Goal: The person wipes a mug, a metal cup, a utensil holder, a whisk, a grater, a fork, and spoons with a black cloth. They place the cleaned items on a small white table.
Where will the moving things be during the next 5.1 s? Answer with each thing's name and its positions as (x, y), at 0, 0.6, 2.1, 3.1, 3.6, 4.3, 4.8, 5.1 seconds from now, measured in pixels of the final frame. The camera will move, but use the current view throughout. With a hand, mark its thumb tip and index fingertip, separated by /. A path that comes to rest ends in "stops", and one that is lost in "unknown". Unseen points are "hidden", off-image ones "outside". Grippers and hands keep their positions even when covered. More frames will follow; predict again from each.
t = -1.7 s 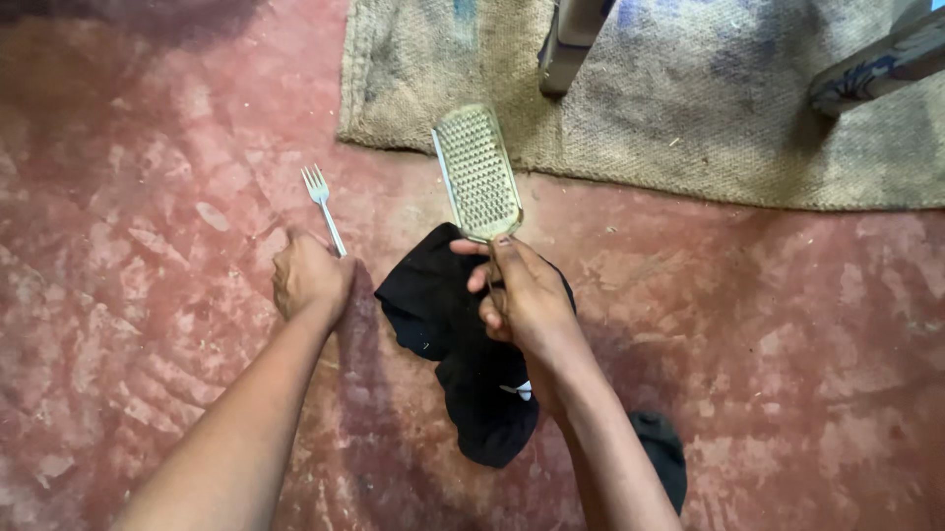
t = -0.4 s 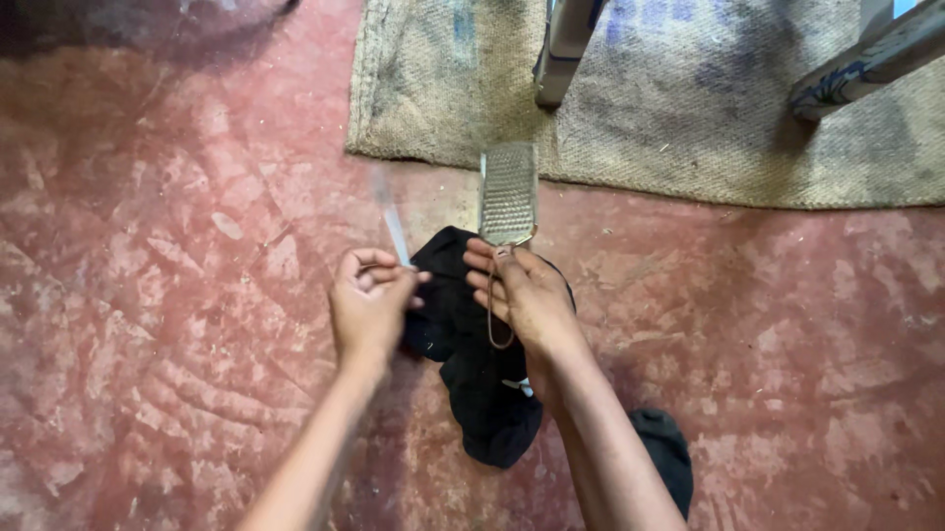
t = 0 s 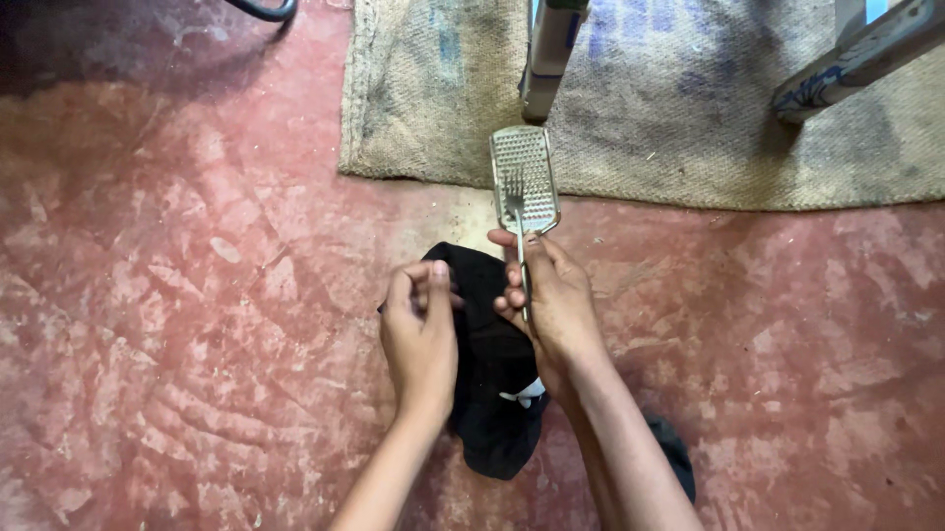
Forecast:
metal grater with wire handle: (529, 189) (644, 219) hidden hidden hidden hidden hidden hidden
metal fork: (520, 236) (630, 285) hidden hidden hidden hidden hidden hidden
black cloth with white markings: (484, 363) (496, 337) hidden hidden hidden hidden hidden hidden
left hand: (449, 274)/(441, 275) (488, 355)/(470, 338) unknown
right hand: (534, 236)/(494, 236) (643, 301)/(596, 324) unknown

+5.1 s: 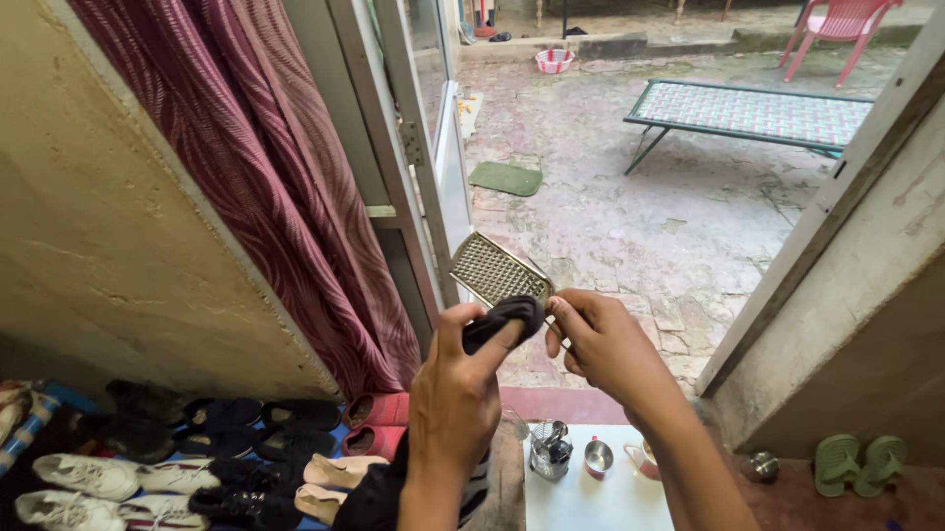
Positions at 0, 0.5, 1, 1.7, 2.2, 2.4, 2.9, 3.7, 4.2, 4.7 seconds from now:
metal grater with wire handle: (505, 277) (478, 301) (480, 314) (476, 333) (509, 242) (539, 246) (526, 238) (567, 318) (569, 414) (555, 416)
metal fork: hidden (535, 294) (532, 308) (527, 319) (553, 271) (573, 263) (586, 285) (610, 286) (574, 337) (562, 329)
black cloth with white markings: (484, 354) (440, 427) (465, 452) (460, 436) (499, 332) (509, 354) (503, 415) (493, 472) (429, 450) (498, 462)
left hand: (475, 358)/(501, 312) (402, 347)/(401, 302) (431, 349)/(433, 310) (416, 340)/(412, 309) (501, 351)/(501, 305) (506, 364)/(507, 329) (521, 325)/(510, 328) (493, 385)/(495, 395) (394, 350)/(409, 342) (493, 361)/(496, 364)
right hand: (550, 303)/(538, 328) (520, 342)/(517, 307) (523, 324)/(529, 360) (522, 333)/(531, 372) (534, 288)/(524, 291) (547, 278)/(543, 277) (540, 280)/(538, 275) (566, 306)/(578, 271) (523, 364)/(535, 373) (512, 360)/(513, 361)

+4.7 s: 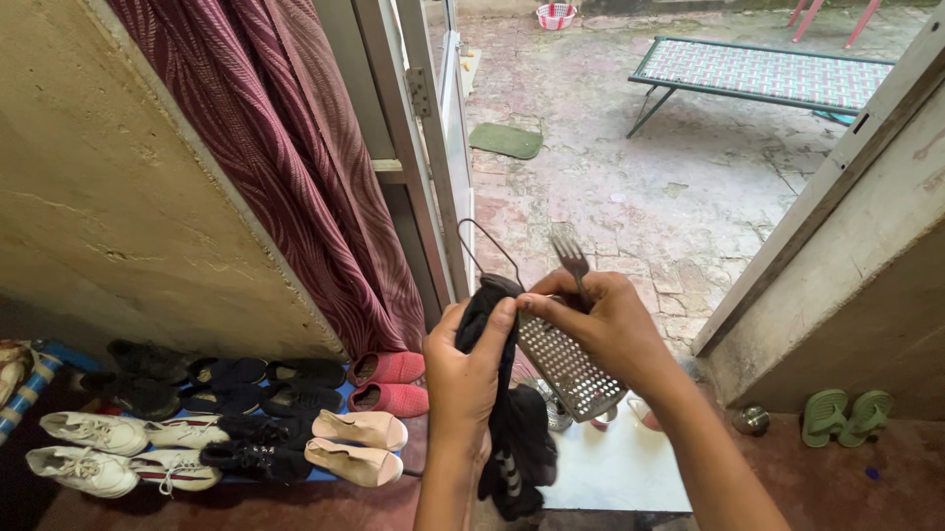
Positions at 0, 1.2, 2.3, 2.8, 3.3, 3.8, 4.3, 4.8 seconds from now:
metal grater with wire handle: (567, 363) (590, 346) (573, 306) (608, 264) (573, 262) (564, 283) (578, 263) (598, 234)
metal fork: (577, 277) (618, 268) (676, 233) (665, 248) (625, 254) (609, 261) (629, 249) (655, 226)
black cloth with white markings: (511, 406) (531, 407) (490, 412) (467, 377) (561, 416) (532, 392) (538, 322) (589, 352)
left hand: (507, 307)/(509, 312) (556, 307)/(550, 320) (519, 315)/(499, 321) (462, 249)/(475, 259) (548, 272)/(548, 278) (528, 257)/(526, 267) (558, 311)/(549, 288) (582, 350)/(596, 301)
right hand: (526, 307)/(524, 309) (575, 277)/(571, 291) (635, 248)/(650, 233) (621, 252)/(617, 260) (596, 258)/(585, 233) (587, 273)/(572, 247) (604, 256)/(591, 235) (620, 229)/(609, 208)

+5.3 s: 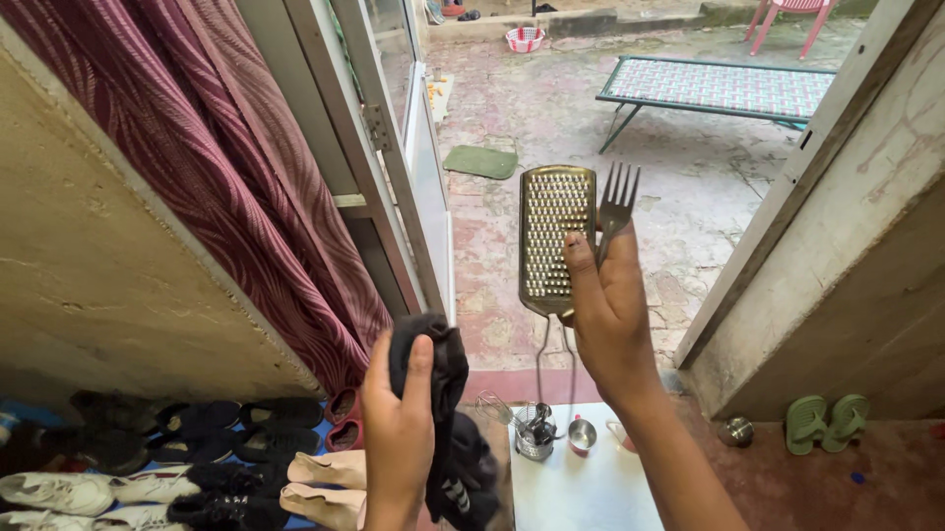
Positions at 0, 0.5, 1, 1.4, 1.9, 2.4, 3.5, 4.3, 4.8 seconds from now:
metal grater with wire handle: (554, 248) (462, 265) (440, 299) (453, 290) (462, 290) (478, 285) (483, 274) (515, 394) (528, 415)
metal fork: (607, 233) (487, 261) (471, 278) (488, 275) (504, 265) (519, 262) (540, 285) (555, 387) (549, 397)
black cloth with white markings: (447, 420) (462, 430) (460, 442) (463, 411) (477, 445) (412, 416) outside stops
left hand: (426, 332)/(429, 326) (441, 324)/(447, 335) (481, 360)/(471, 371) (482, 347)/(477, 363) (481, 359)/(466, 365) (405, 324)/(404, 306) (479, 294)/(468, 286) (514, 399)/(501, 398) (525, 405)/(515, 390)
right hand: (576, 239)/(569, 219) (473, 275)/(485, 257) (457, 302)/(458, 275) (471, 292)/(472, 263) (483, 288)/(480, 260) (491, 270)/(487, 256) (521, 276)/(509, 266) (563, 378)/(557, 371) (558, 390)/(553, 386)

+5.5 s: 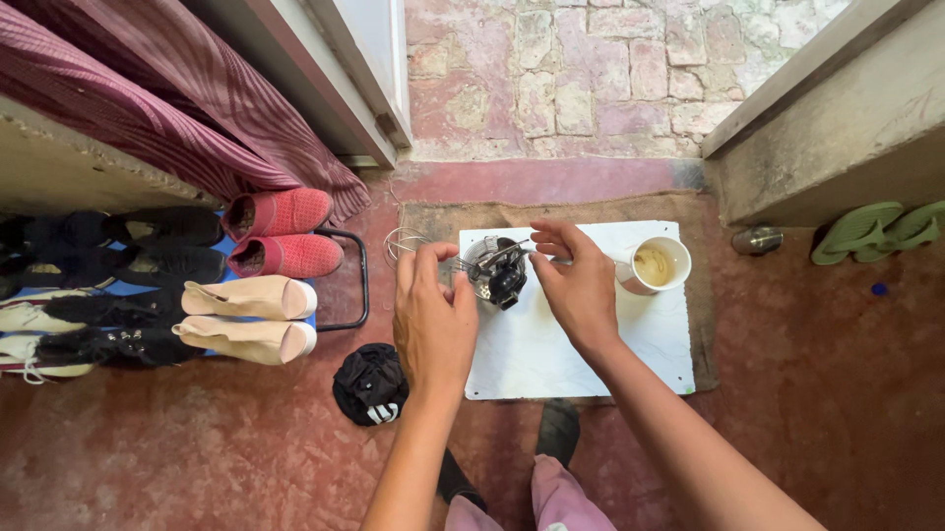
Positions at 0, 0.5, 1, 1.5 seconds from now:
left hand: (460, 276)/(450, 253) (431, 314)/(421, 286) (536, 519)/(514, 475) outside
right hand: (538, 252)/(538, 226) (545, 281)/(540, 251) (712, 464)/(714, 449) outside

